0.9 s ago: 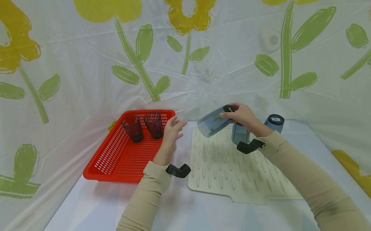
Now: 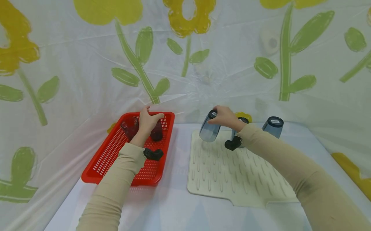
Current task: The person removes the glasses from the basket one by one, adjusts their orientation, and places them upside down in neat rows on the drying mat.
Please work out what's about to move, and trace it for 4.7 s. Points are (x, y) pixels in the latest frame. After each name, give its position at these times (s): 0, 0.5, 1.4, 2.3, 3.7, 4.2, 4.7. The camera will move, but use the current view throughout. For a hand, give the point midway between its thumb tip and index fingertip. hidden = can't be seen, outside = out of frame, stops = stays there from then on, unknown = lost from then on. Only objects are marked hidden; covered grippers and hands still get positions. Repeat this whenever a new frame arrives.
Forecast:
blue-gray translucent glass: (130, 130) (130, 130) (130, 130) (130, 130) (135, 130) (133, 128) (131, 122)
left hand: (154, 109) (137, 114) (128, 123) (125, 123) (128, 122) (127, 118) (123, 113)
right hand: (209, 117) (208, 124) (206, 118) (220, 134) (226, 155) stops

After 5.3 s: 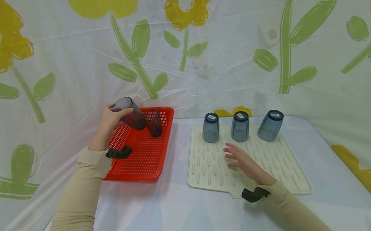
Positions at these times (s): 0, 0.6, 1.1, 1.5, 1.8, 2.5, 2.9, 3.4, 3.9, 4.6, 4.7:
blue-gray translucent glass: (131, 114) (151, 115) (170, 117) (181, 118) (191, 121) (210, 131) (216, 134) (220, 131) (228, 130) (241, 128) (243, 129)
left hand: (120, 105) (142, 107) (160, 110) (170, 111) (180, 114) (197, 124) (204, 128) (206, 126) (210, 130) (208, 134) (206, 133)
right hand: (226, 146) (228, 141) (227, 136) (228, 134) (226, 133) (228, 130) (227, 132) (229, 130) (237, 125) (251, 120) (253, 119)

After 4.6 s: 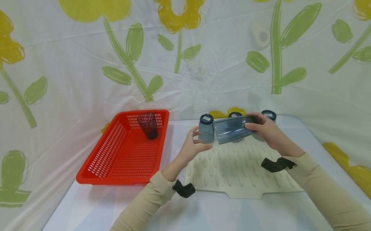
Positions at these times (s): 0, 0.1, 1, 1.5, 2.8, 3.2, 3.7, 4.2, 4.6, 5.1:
blue-gray translucent glass: (235, 128) (237, 129) (260, 132) (270, 137) (276, 149) stops
blue-gray translucent glass: (148, 126) (148, 126) (148, 126) (148, 126) (148, 126) (148, 126) (148, 125) (148, 126) (145, 126) (144, 120)
left hand: (203, 135) (201, 134) (175, 123) (148, 119) (140, 124) (143, 122) (144, 119) (145, 119) (141, 118) (139, 112)
right hand: (245, 120) (247, 119) (264, 121) (269, 128) (272, 141) (274, 138) (272, 131) (261, 130) (246, 134) (241, 136)

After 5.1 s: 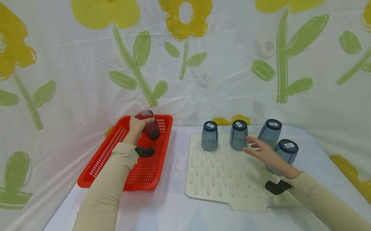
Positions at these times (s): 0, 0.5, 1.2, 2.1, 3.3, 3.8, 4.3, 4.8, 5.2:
blue-gray translucent glass: (148, 125) (151, 120) (160, 121) (183, 131) (206, 145) (212, 148) (215, 146) (216, 145) (218, 144)
left hand: (143, 116) (145, 111) (155, 112) (174, 124) (196, 139) (201, 143) (203, 142) stops
right hand: (245, 144) (243, 145) (241, 140) (236, 141) (228, 144) (226, 147) (224, 145) (227, 145) (229, 143)

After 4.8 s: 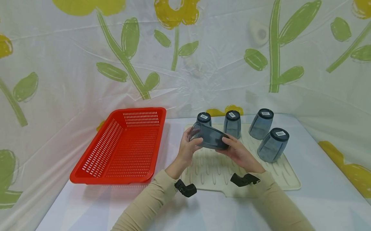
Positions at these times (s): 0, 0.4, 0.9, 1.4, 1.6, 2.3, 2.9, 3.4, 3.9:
blue-gray translucent glass: (209, 137) (211, 136) (214, 135) (217, 135) (218, 135) (225, 135) (232, 136) (236, 137) (237, 143)
left hand: (197, 133) (198, 132) (199, 131) (201, 131) (203, 132) (200, 136) (196, 136) (193, 137) (189, 138)
right hand: (220, 136) (222, 134) (223, 133) (226, 130) (227, 129) (235, 125) (237, 124) (237, 127) (234, 134)

